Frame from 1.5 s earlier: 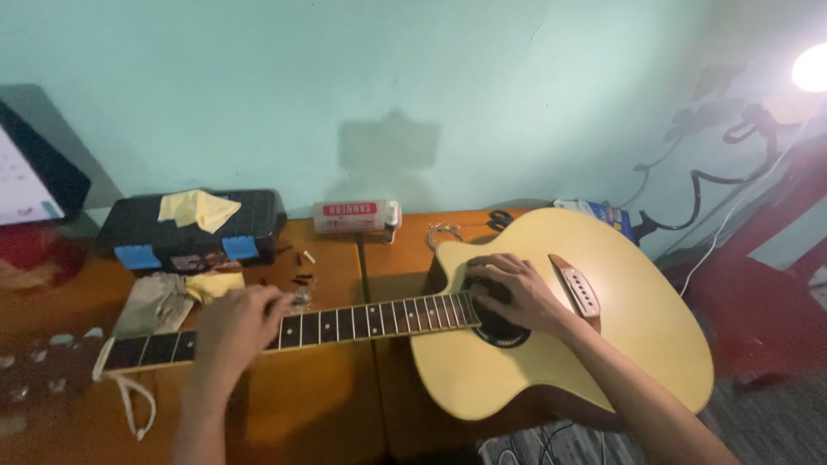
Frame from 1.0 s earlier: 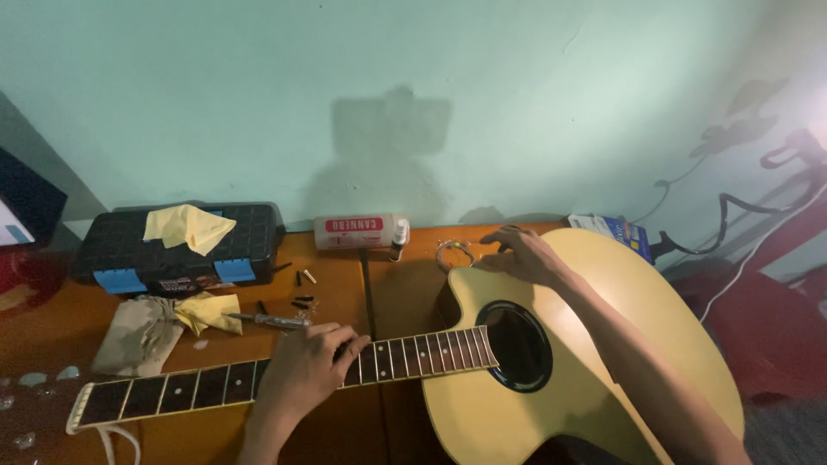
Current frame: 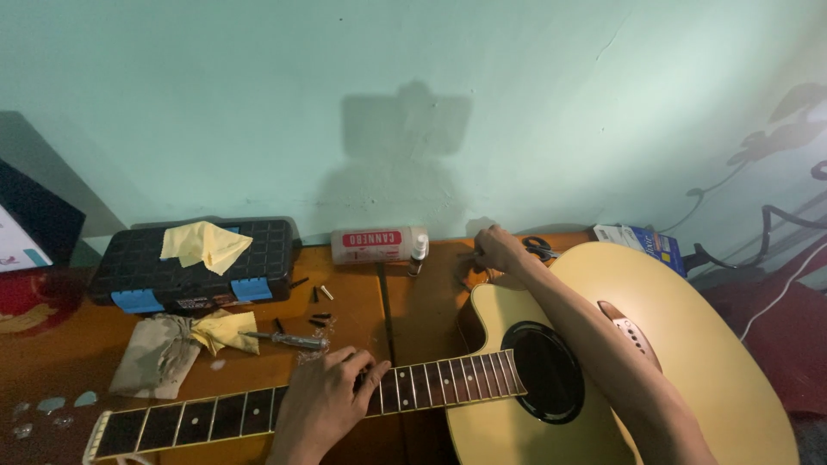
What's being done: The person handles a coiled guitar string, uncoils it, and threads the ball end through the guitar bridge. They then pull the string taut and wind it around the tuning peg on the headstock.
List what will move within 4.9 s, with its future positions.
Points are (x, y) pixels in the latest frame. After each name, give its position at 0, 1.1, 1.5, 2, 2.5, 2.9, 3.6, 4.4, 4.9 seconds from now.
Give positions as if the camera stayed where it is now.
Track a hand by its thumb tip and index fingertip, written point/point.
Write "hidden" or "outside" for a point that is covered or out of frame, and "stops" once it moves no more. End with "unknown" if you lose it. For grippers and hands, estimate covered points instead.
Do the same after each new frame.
guitar string with red tag: (478, 269) (413, 248) (411, 224) (438, 214) (447, 220) (465, 226) (445, 228) (494, 226) (501, 226)
coiled guitar string with green tag: hidden (418, 243) (408, 218) (412, 211) (401, 207) (409, 217) (423, 230) (473, 216) (474, 217)
coiled guitar string with orange tag: hidden (402, 248) (393, 223) (389, 216) (381, 214) (389, 225) (383, 227) (406, 224) (401, 233)
left hand: (386, 366)/(370, 372) (402, 261)/(400, 242) (394, 220)/(392, 209) (378, 209)/(385, 205) (376, 210)/(374, 205) (397, 224)/(393, 209) (397, 218)/(392, 202) (398, 206)/(397, 196) (390, 216)/(392, 208)
right hand: (482, 256)/(489, 257) (424, 251)/(427, 246) (438, 226)/(441, 216) (464, 194)/(460, 192) (445, 204)/(440, 201) (466, 196)/(463, 195) (433, 212)/(420, 201) (481, 179)/(468, 200) (482, 186)/(467, 206)

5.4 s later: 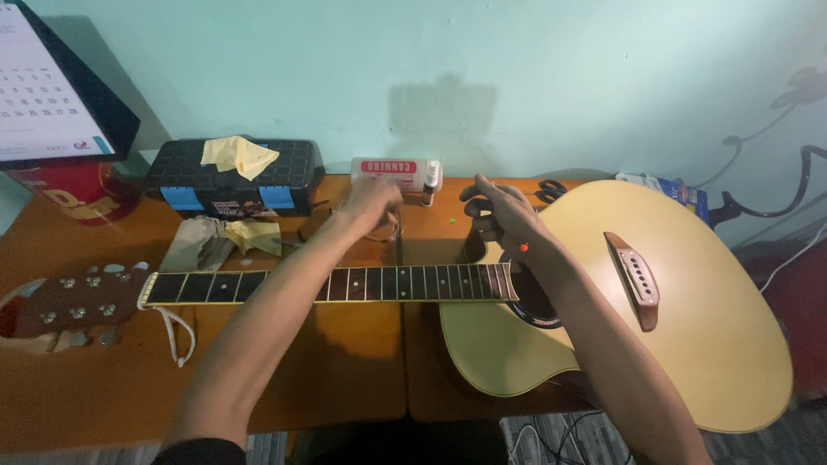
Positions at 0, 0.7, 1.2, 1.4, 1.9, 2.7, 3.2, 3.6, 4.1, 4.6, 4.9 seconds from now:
guitar string with red tag: (496, 220) (500, 220) (503, 218) (502, 218) (499, 219) (491, 201) (488, 207) (486, 204) (501, 200) (526, 204) (512, 207)
coiled guitar string with green tag: (470, 207) (472, 211) (475, 209) (470, 207) (469, 208) (445, 179) (438, 181) (443, 178) (469, 175) (483, 177) (469, 186)
coiled guitar string with orange tag: (382, 225) (382, 229) (382, 227) (402, 197) (450, 227) (450, 227) (450, 227) (450, 227) (450, 227) (449, 226) (424, 224)
coiled plain guitar string: (380, 225) (371, 220) (364, 216) stops
left hand: (410, 214)/(400, 220) (393, 240)/(392, 229) (384, 188)/(387, 189) (388, 166)/(388, 165) (368, 170)/(370, 167) (404, 160)/(416, 153) (454, 186)/(434, 153) (427, 154)/(446, 149) (442, 157)/(459, 152) (425, 239)/(428, 231) (418, 228)/(409, 231)
right hand: (477, 174)/(460, 196) (480, 177)/(460, 199) (483, 175)/(464, 197) (480, 172)/(461, 197) (478, 176)/(461, 199) (480, 177)/(469, 186) (480, 182)/(465, 181) (482, 184)/(463, 187) (491, 173)/(484, 175) (514, 178)/(506, 183) (496, 183)/(491, 185)

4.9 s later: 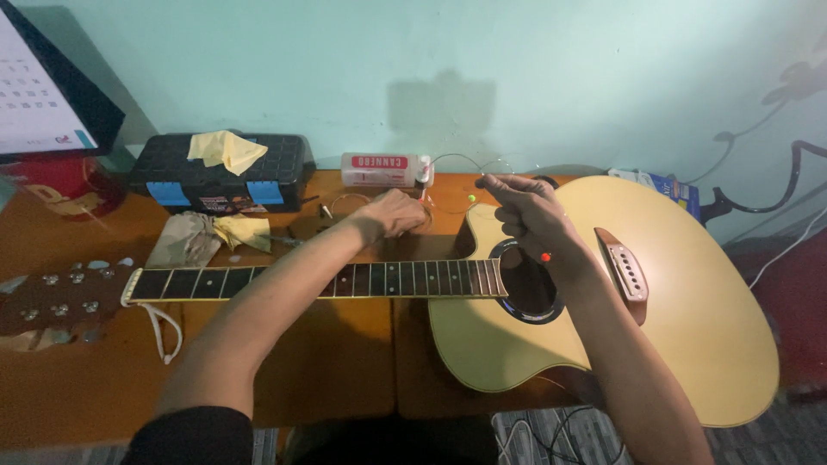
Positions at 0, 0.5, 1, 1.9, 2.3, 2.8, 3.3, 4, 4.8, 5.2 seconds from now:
guitar string with red tag: (501, 201) (491, 212) (481, 210) (514, 193) (511, 198) (524, 196) (568, 194) (562, 200) (530, 184) (557, 177)
coiled guitar string with green tag: (457, 181) (463, 191) (457, 179) (474, 173) (453, 173) (471, 171) (517, 160) (537, 175) (516, 171) (540, 147)
coiled guitar string with orange tag: (416, 220) (368, 220) (364, 215) hidden hidden hidden (395, 189) stops
coiled thin guitar string: hidden hidden hidden hidden (448, 170) (456, 170) (483, 142) (500, 165) (492, 172) (479, 180)
left hand: (410, 224)/(401, 227) (367, 223)/(368, 226) (404, 177)/(406, 180) (405, 180)/(414, 178) (433, 156)/(439, 163) (439, 161)/(435, 159) (468, 130)/(466, 134) (493, 165)/(492, 162) (506, 168)/(504, 163) (472, 161)/(477, 169)
right hand: (485, 178)/(480, 179) (455, 186)/(454, 188) (458, 174)/(452, 183) (485, 165)/(468, 165) (481, 177)/(467, 184) (500, 159)/(477, 168) (550, 158)/(533, 158) (548, 160)/(556, 147) (514, 164)/(514, 142) (549, 146)/(543, 139)

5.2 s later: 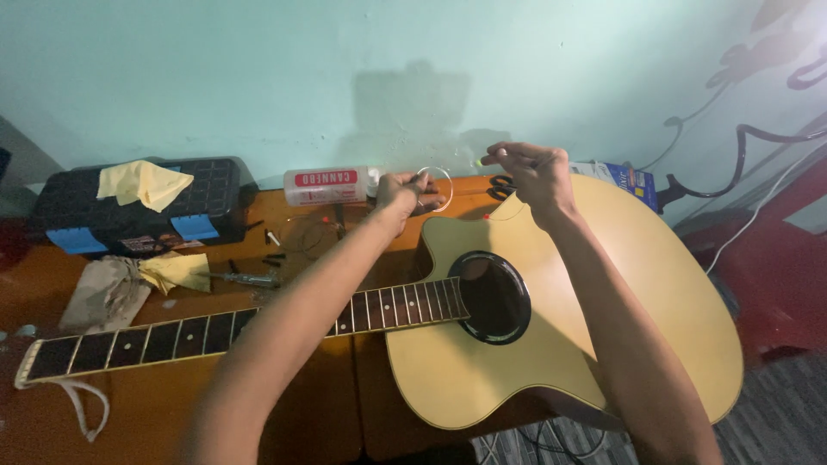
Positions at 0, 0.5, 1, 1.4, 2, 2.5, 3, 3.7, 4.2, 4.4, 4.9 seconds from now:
guitar string with red tag: (509, 186) (511, 204) (474, 218) (467, 222) (463, 226) (445, 230) (450, 237) (456, 230) (454, 240) (450, 244) (447, 253)
coiled guitar string with green tag: (488, 155) (503, 185) (468, 207) (462, 209) (455, 216) (440, 219) (442, 222) (451, 224) (449, 235) (444, 236) (442, 245)
coiled thin guitar string: (433, 190) hidden hidden hidden hidden hidden hidden (405, 215) stops
left hand: (423, 171)/(429, 177) (426, 160)/(417, 142) (443, 197)/(461, 214) (421, 233)/(433, 248) (422, 210)/(441, 235) (426, 215)/(429, 218) (416, 201)/(428, 202) (443, 243)/(441, 208) (454, 261)/(447, 219) (445, 256)/(443, 229) (438, 255)/(454, 234)
right hand: (498, 154)/(491, 146) (497, 166)/(491, 153) (455, 174)/(450, 166) (448, 174)/(442, 167) (446, 186)/(438, 182) (435, 194)/(426, 177) (466, 227)/(440, 170) (451, 196)/(448, 190) (451, 199)/(453, 198) (446, 207)/(447, 210) (450, 209)/(448, 213)

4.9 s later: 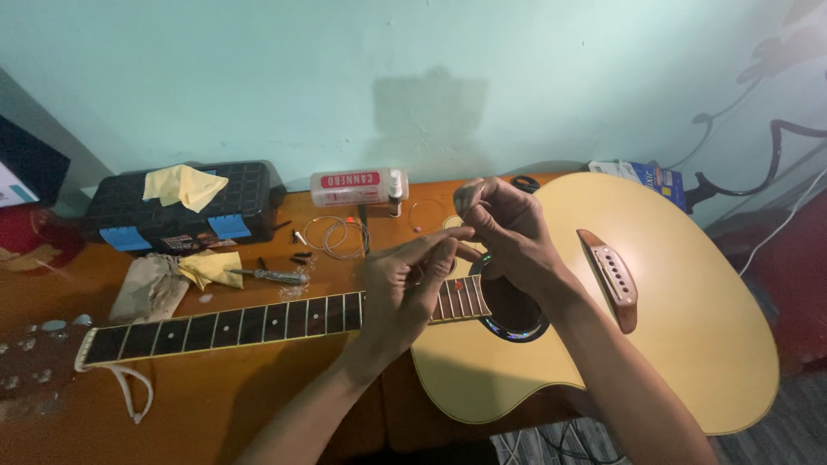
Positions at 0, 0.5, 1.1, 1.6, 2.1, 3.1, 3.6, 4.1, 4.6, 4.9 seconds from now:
guitar string with red tag: (468, 245) (464, 251) (462, 281) (458, 289) (552, 297) (565, 279) (524, 297) (560, 340) (472, 347) (458, 321)
coiled guitar string with green tag: (463, 238) (456, 245) (440, 268) (430, 287) (462, 230) (502, 192) (539, 223) hidden hidden hidden
left hand: (458, 246)/(474, 226) (441, 246)/(461, 242) (441, 277)/(446, 305) (441, 256)/(458, 277) (441, 182)/(464, 201) (516, 159)/(514, 191) (495, 260)/(526, 257) (502, 357)/(547, 387) (387, 325)/(437, 360) (431, 327)/(460, 320)
right hand: (471, 204)/(468, 208) (482, 205)/(470, 216) (486, 252)/(473, 264) (486, 264)/(453, 242) (571, 250)/(567, 268) (592, 253)/(577, 250) (538, 302)/(557, 254) (528, 299)/(609, 244) (508, 329)/(511, 330) (524, 337)/(491, 314)

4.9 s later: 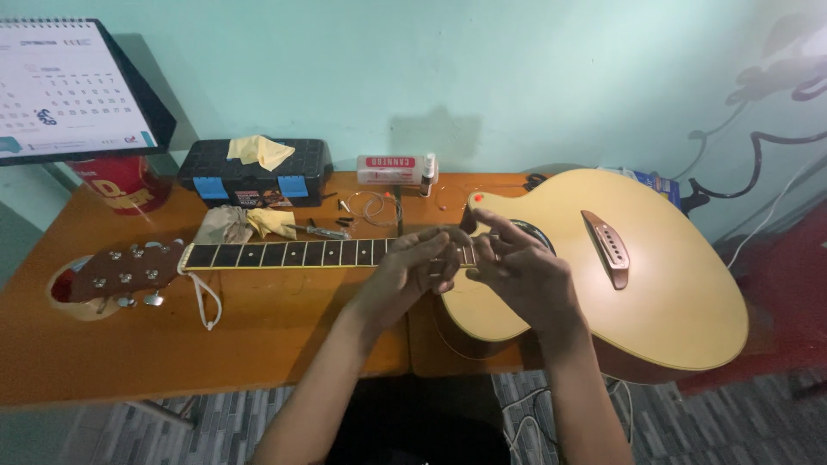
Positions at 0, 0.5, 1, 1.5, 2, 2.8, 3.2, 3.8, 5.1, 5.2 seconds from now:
guitar string with red tag: (468, 240) (457, 244) (455, 233) (451, 227) (447, 226) (437, 222) (442, 217) (435, 219) stops
left hand: (448, 239)/(469, 241) (406, 218)/(434, 223) (424, 228)/(442, 224) (418, 219)/(432, 217) (448, 220)/(456, 225) (429, 217)/(437, 207) (437, 228)/(433, 193) (430, 213)/(426, 195) stops
right hand: (518, 257)/(493, 238) (526, 234)/(498, 209) (482, 225)/(469, 226) (474, 238)/(477, 205) (455, 236)/(455, 204) (450, 219)/(446, 197) (459, 197)/(458, 191) (448, 203)/(445, 189) stops

